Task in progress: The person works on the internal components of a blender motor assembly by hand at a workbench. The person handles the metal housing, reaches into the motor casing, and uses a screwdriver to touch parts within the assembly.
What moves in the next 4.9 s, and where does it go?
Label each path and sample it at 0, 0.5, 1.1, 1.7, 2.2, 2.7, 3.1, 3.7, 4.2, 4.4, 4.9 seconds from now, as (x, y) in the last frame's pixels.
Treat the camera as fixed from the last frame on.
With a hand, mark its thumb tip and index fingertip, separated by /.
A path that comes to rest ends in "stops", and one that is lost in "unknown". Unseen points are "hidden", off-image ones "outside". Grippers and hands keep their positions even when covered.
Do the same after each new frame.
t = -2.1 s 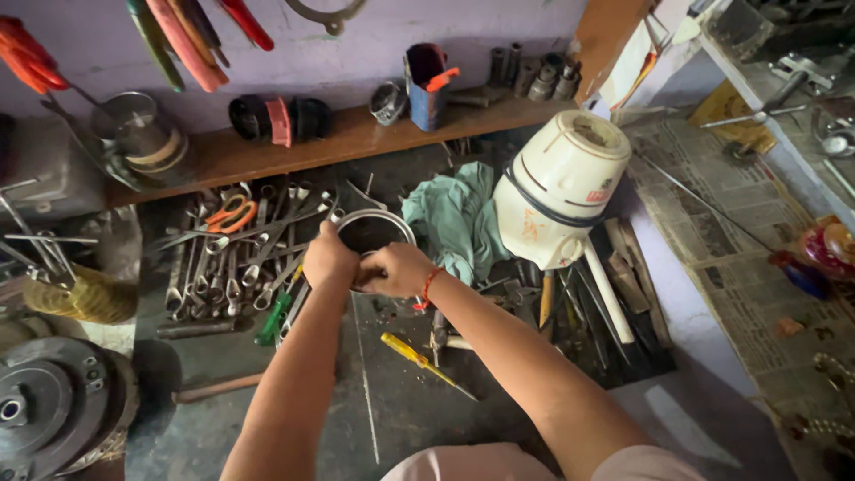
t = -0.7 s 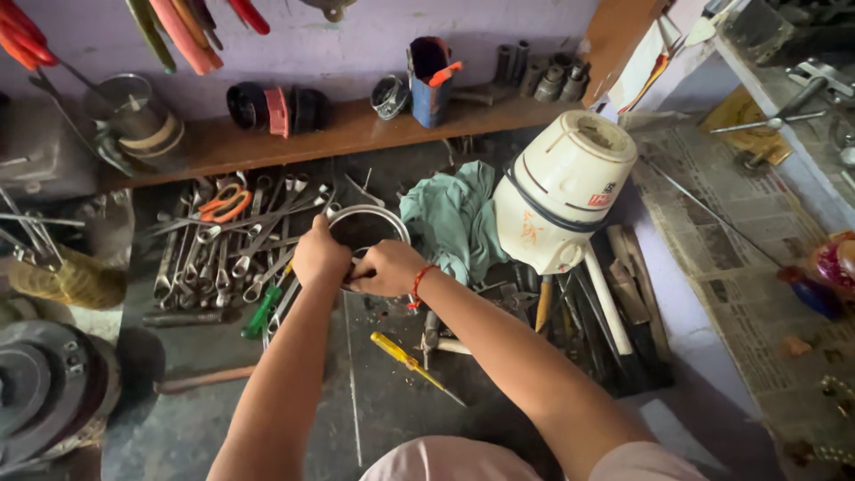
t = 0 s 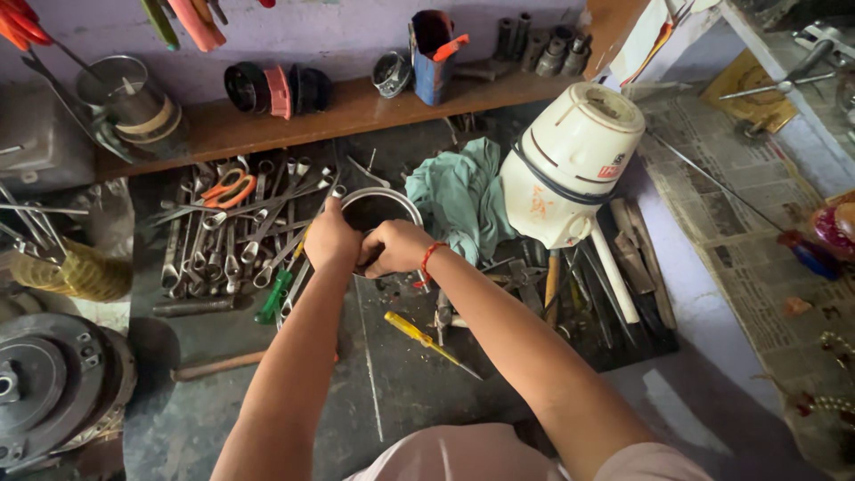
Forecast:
steel blender jar: (378, 227) (377, 228) (378, 228) (379, 231) (378, 230) (377, 231) (375, 234) (372, 235) (372, 242) (388, 247) (392, 260)
small brown sandpaper piece: (370, 255) (367, 255) (368, 250) (374, 252) (373, 255) (368, 255) (383, 255) (391, 257) hidden hidden hidden
left hand: (350, 229)/(338, 210) (350, 230)/(339, 210) (353, 232)/(339, 213) (353, 232)/(341, 213) (349, 232)/(339, 208) (351, 231)/(340, 209) (351, 233)/(340, 210) (350, 238)/(333, 218) (341, 227)/(333, 248) (353, 232)/(347, 253) (362, 239)/(365, 217)
right hand: (369, 277)/(363, 261) (361, 279)/(363, 262) (366, 275)/(368, 261) (375, 280)/(366, 266) (372, 279)/(368, 264) (359, 279)/(368, 264) (385, 276)/(389, 262) (394, 277)/(391, 262) (395, 272)/(393, 262) (379, 273)/(368, 269) (390, 274)/(385, 270)

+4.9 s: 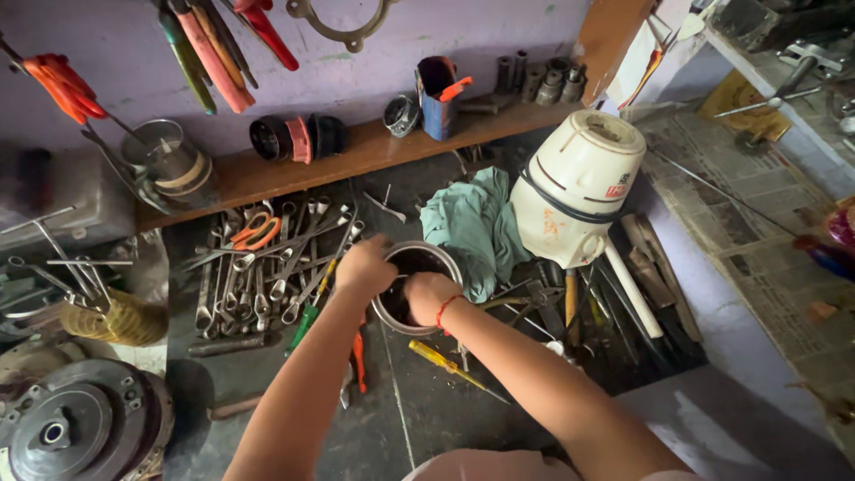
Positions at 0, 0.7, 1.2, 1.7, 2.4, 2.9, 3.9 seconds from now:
small brown sandpaper piece: hidden hidden (435, 298) (422, 305) (431, 296) (418, 298) (399, 302)
left hand: (386, 268)/(388, 247) (388, 261)/(399, 243) (377, 264)/(376, 241) (380, 268)/(365, 250) (382, 270)/(368, 251) (379, 274)/(368, 253) (377, 274)/(371, 258)
right hand: (414, 301)/(409, 297) (416, 307)/(418, 302) (439, 317)/(431, 304) (414, 320)/(416, 312) (427, 314)/(420, 302) (411, 311)/(410, 304) (388, 313)/(397, 308)

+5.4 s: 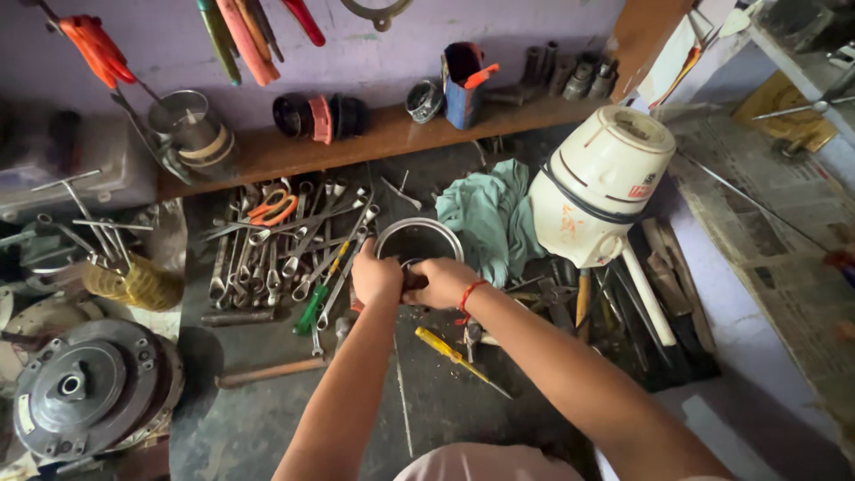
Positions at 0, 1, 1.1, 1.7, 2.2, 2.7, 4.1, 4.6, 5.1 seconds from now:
small brown sandpaper piece: (414, 281) (399, 281) (399, 279) (394, 282) (426, 279) (389, 291) (430, 296) (421, 296) (429, 279)
left hand: (389, 258)/(381, 244) (383, 241)/(372, 240) (383, 241)/(369, 239) (382, 245)/(366, 242) (377, 250)/(363, 245) (377, 250)/(362, 244) (382, 255)/(379, 236) (393, 239)/(373, 246) (375, 253)/(362, 259)
right hand: (407, 299)/(411, 286) (387, 297)/(396, 284) (385, 294)/(392, 283) (381, 293)/(393, 283) (424, 293)/(420, 276) (387, 301)/(393, 293) (435, 307)/(430, 294) (413, 302)/(418, 293) (435, 286)/(431, 276)

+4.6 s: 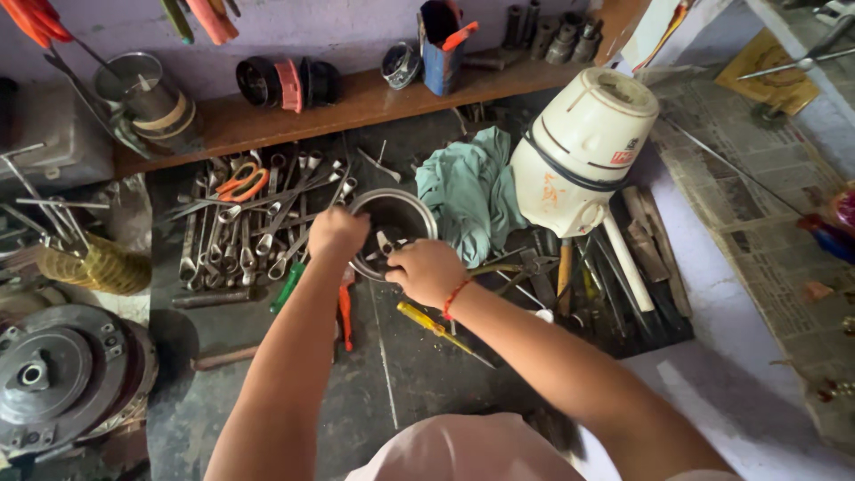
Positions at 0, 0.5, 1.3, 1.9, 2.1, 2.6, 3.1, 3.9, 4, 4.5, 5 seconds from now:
steel blender jar: (391, 234) (380, 231) (372, 230) (379, 230) (380, 229) (374, 229) (376, 231) (381, 229) (378, 235) (386, 228) (387, 225)
small brown sandpaper piece: (395, 270) (403, 253) (357, 262) (390, 260) (365, 261) (395, 250) (360, 257) (368, 259) (379, 265) (408, 245) (418, 228)
left hand: (365, 215)/(345, 222) (348, 230)/(336, 237) (344, 229)/(328, 241) (342, 227)/(333, 237) (344, 226)/(334, 236) (340, 231)/(334, 243) (338, 232)/(340, 250) (345, 233)/(340, 245) (345, 235)/(335, 244) (350, 225)/(344, 240) (356, 226)/(345, 239)
right hand: (387, 277)/(393, 268) (409, 260)/(405, 249) (358, 270)/(367, 264) (388, 268)/(386, 258) (364, 267)/(369, 262) (399, 260)/(393, 252) (357, 267)/(366, 262) (368, 273)/(371, 267) (378, 274)/(377, 264) (416, 255)/(404, 249) (430, 229)/(417, 230)

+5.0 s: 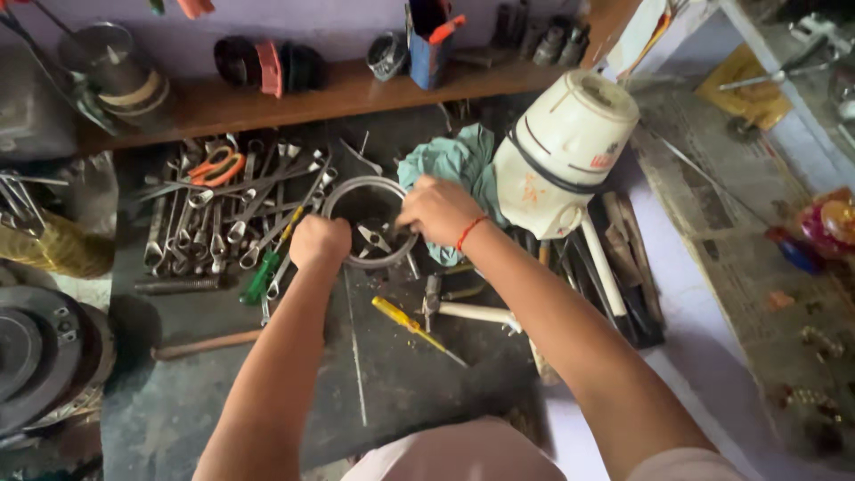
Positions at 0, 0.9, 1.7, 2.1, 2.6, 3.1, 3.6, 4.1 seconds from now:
steel blender jar: (370, 222) (375, 230) (374, 226) (376, 230) (391, 228) (402, 228) (404, 224) (407, 238)
small brown sandpaper piece: (401, 226) (388, 267) (361, 253) (377, 261) (372, 263) (385, 214) (386, 229) (398, 261)
left hand: (338, 222)/(326, 234) (340, 230)/(327, 237) (337, 231)/(330, 240) (345, 231)/(332, 240) (339, 206)/(342, 237) (387, 216)/(363, 245) (367, 207)/(366, 243) (369, 213)/(363, 238)
right hand: (413, 228)/(400, 228) (386, 279)/(381, 263) (351, 267)/(361, 257) (372, 276)/(376, 262) (360, 271)/(369, 263) (385, 195)/(384, 204) (381, 211)/(385, 224) (386, 273)/(397, 275)

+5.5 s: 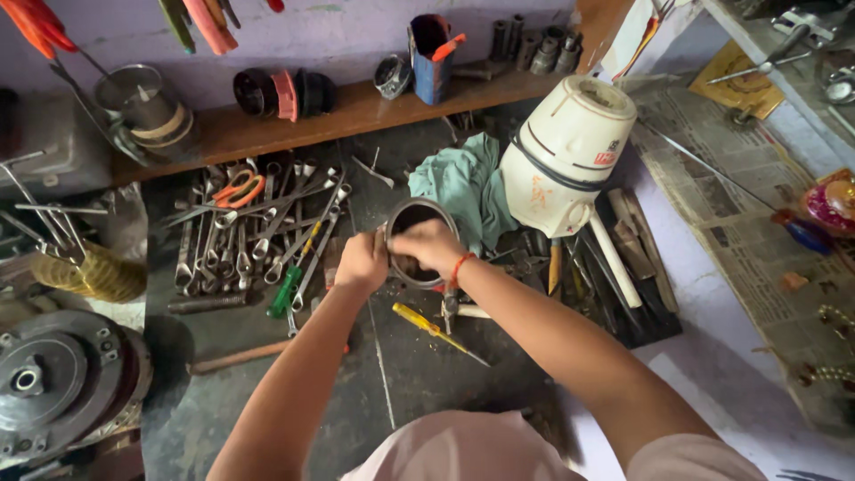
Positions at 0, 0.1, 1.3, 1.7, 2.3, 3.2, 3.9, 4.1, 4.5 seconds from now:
steel blender jar: (421, 242) (421, 246) (421, 242) (418, 244) (417, 237) (407, 237) (391, 233) (387, 232) (396, 235)
small brown sandpaper piece: (399, 254) (413, 223) (420, 220) (411, 223) (399, 248) (440, 260) (403, 254) (417, 244) (423, 252)
left hand: (382, 229)/(383, 242) (387, 235)/(388, 244) (388, 238)/(389, 247) (385, 236)/(387, 246) (378, 231)/(380, 248) (365, 231)/(372, 244) (343, 231)/(355, 241) (336, 233)/(347, 252) (366, 231)/(367, 194)
right hand: (396, 244)/(399, 251) (414, 205)/(411, 215) (434, 196)/(425, 208) (419, 199)/(413, 214) (391, 255)/(398, 261) (444, 269)/(434, 260) (404, 268)/(402, 259) (420, 257)/(418, 249) (425, 263)/(426, 255)

